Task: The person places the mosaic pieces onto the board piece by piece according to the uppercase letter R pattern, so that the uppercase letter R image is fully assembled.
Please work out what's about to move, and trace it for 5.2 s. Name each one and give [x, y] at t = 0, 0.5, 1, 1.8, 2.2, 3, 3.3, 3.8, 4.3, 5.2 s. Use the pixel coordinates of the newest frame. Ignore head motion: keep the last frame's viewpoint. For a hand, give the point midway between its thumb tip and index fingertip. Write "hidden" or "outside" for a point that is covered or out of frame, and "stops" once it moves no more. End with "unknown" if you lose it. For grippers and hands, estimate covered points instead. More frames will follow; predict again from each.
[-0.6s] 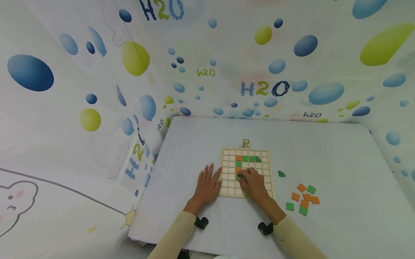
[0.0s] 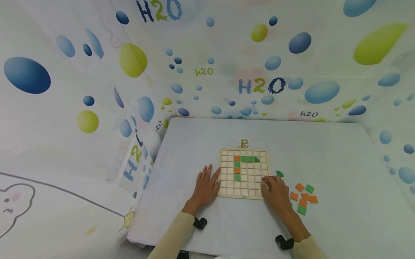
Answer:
orange square tile: [303, 203] [301, 203] [300, 204] [286, 181] [284, 172] [268, 170] [244, 179] [236, 183] stops
right hand: [257, 182] [274, 187] [293, 201] [281, 180] [279, 170] [264, 168] [238, 178] [229, 186] stops

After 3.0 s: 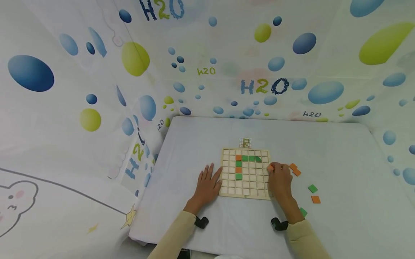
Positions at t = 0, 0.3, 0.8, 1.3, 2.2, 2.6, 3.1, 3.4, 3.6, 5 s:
orange square tile: [270, 169] [246, 179] [238, 183] stops
right hand: [266, 167] [240, 178] [231, 185] [232, 185] [232, 185] [250, 182] [273, 179] [277, 179] [279, 179] [270, 175]

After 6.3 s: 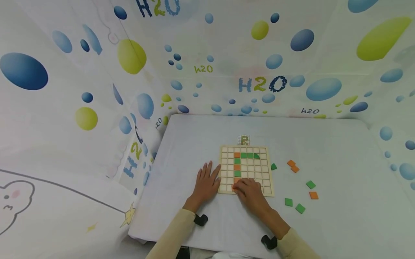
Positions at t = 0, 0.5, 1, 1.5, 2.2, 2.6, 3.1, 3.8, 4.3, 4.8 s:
orange square tile: [295, 168] [295, 168] [295, 168] [295, 168] [295, 168] [295, 168] [292, 170] [284, 168] [281, 159] [261, 162]

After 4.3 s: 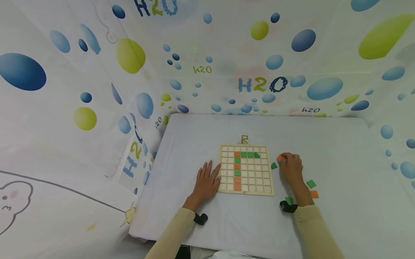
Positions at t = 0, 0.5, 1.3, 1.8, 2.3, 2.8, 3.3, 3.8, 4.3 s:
orange square tile: [281, 159] [261, 161] [258, 161] stops
orange square tile: [291, 161] [291, 161] [291, 161] [291, 161] [292, 157] [290, 162] [287, 167] [282, 168] [261, 168]
right hand: [276, 157] [256, 160] [252, 161] [254, 162] [284, 156] [283, 161] [282, 166] [276, 167] [255, 168]

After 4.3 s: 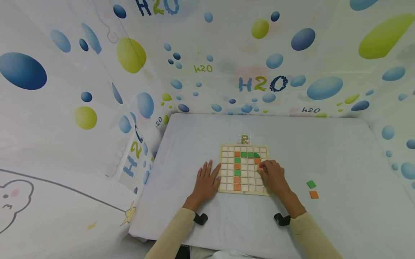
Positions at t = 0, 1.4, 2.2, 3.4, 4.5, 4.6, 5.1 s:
orange square tile: [314, 195] [314, 195] [305, 197] [290, 172] [249, 171] stops
right hand: [255, 168] [269, 177] [298, 193] [285, 170] [241, 171] stops

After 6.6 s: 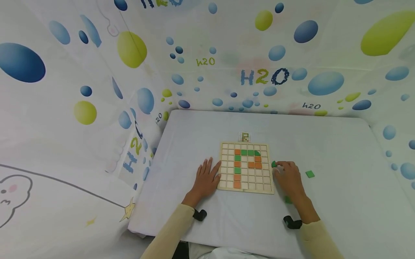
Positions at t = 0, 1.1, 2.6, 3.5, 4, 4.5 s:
green square tile: hidden [302, 202] [290, 177] [275, 167] [263, 164] [251, 163]
right hand: [270, 167] [294, 201] [285, 177] [269, 166] [257, 162] [245, 162]

